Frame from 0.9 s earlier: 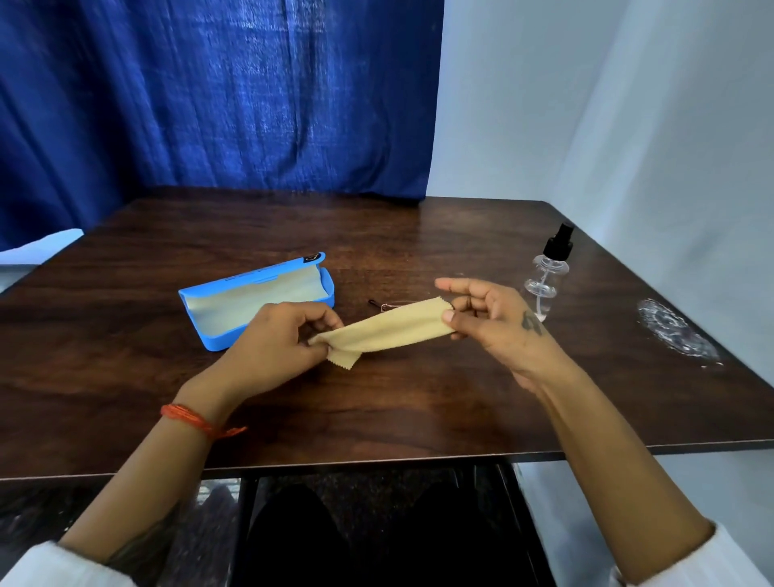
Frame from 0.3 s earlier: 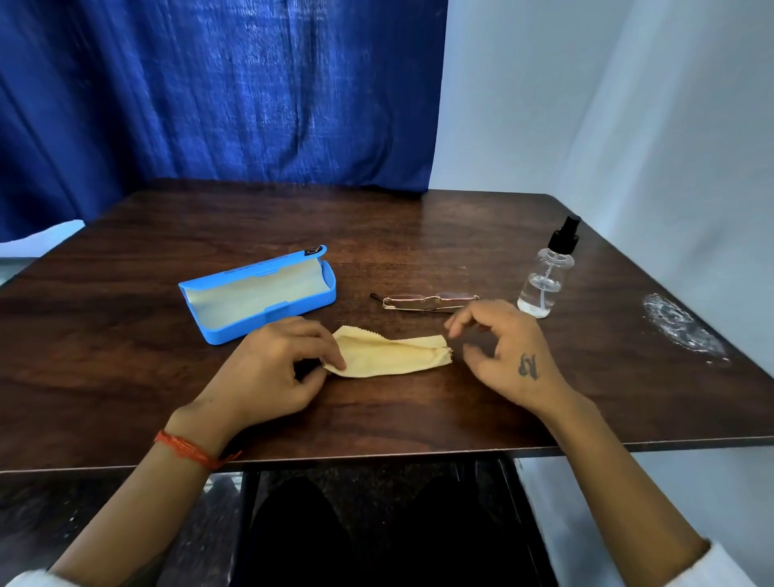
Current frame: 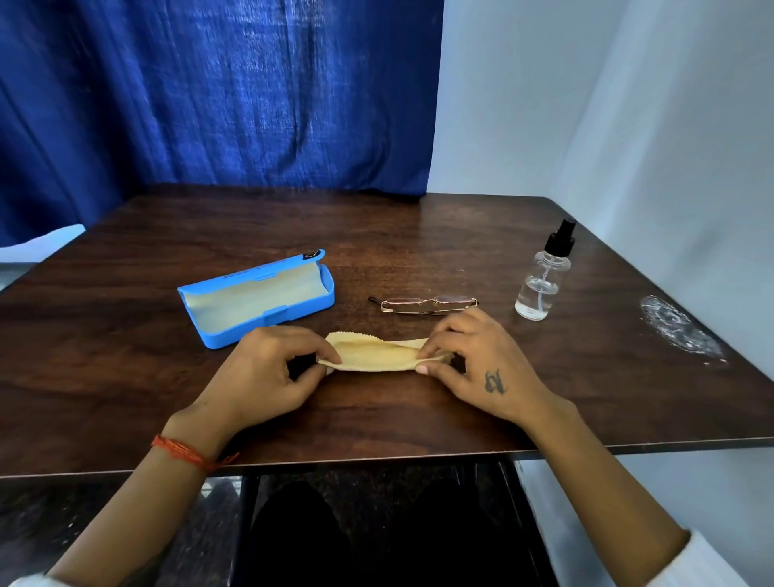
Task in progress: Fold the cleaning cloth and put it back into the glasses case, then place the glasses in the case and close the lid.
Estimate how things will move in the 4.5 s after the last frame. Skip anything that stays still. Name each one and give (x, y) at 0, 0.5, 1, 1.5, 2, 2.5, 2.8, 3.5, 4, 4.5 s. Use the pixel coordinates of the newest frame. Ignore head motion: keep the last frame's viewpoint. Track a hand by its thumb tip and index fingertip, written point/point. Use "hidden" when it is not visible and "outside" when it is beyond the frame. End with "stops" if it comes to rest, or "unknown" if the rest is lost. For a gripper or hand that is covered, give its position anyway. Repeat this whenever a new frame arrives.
yellow cleaning cloth: (381, 355) (378, 346) (380, 352) (354, 319) (253, 292) (245, 307) (246, 304) (242, 296) stops
blue glasses case: (256, 300) (256, 300) (256, 300) (256, 300) (256, 300) (256, 300) (256, 300) (262, 299) (261, 287) (268, 287)
left hand: (330, 366)/(343, 362) (331, 343)/(334, 345) (347, 359)/(347, 336) (306, 333)/(307, 326) (209, 302)/(194, 298) (214, 314)/(201, 306) (267, 333)/(264, 319) (224, 285)/(220, 254) (201, 234)/(204, 248) (224, 251)/(207, 212)
right hand: (415, 366)/(417, 359) (420, 329)/(424, 332) (417, 351)/(420, 341) (411, 308)/(409, 300) (321, 279)/(325, 265) (311, 289)/(306, 286) (277, 318)/(282, 303) (257, 354)/(251, 306) (253, 369)/(253, 307) (264, 359)/(259, 299)

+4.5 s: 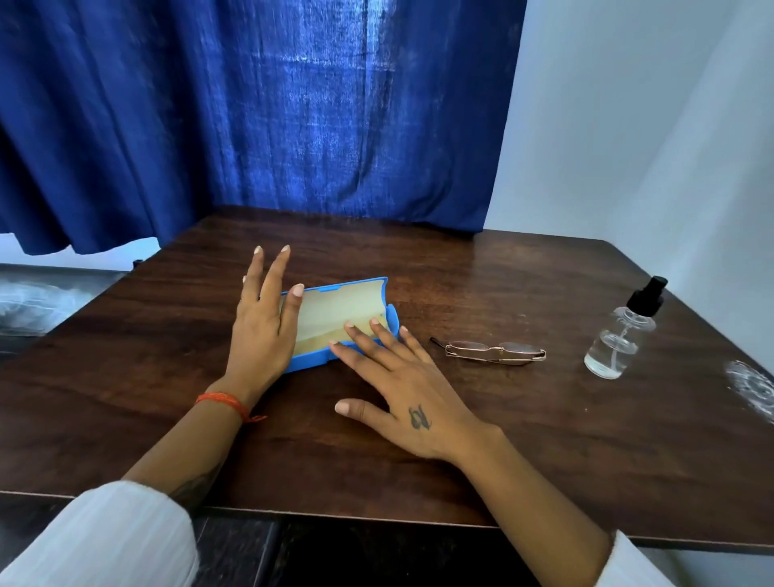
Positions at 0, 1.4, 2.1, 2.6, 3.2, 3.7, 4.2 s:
thin metal-framed glasses: (493, 352) (460, 332) (333, 326) (329, 342) (334, 337) (334, 337) hidden
left hand: (298, 284)/(285, 245) (295, 286)/(282, 252) (296, 288)/(291, 257) (296, 289)/(292, 259) (304, 300)/(308, 283) (317, 333)/(314, 301) (317, 352)/(314, 312)
right hand: (335, 401)/(331, 336) (471, 341)/(463, 337) (341, 343)/(332, 346) (353, 350)/(339, 333) (346, 334)/(352, 299) (373, 299)/(371, 282) (373, 324)/(378, 295)

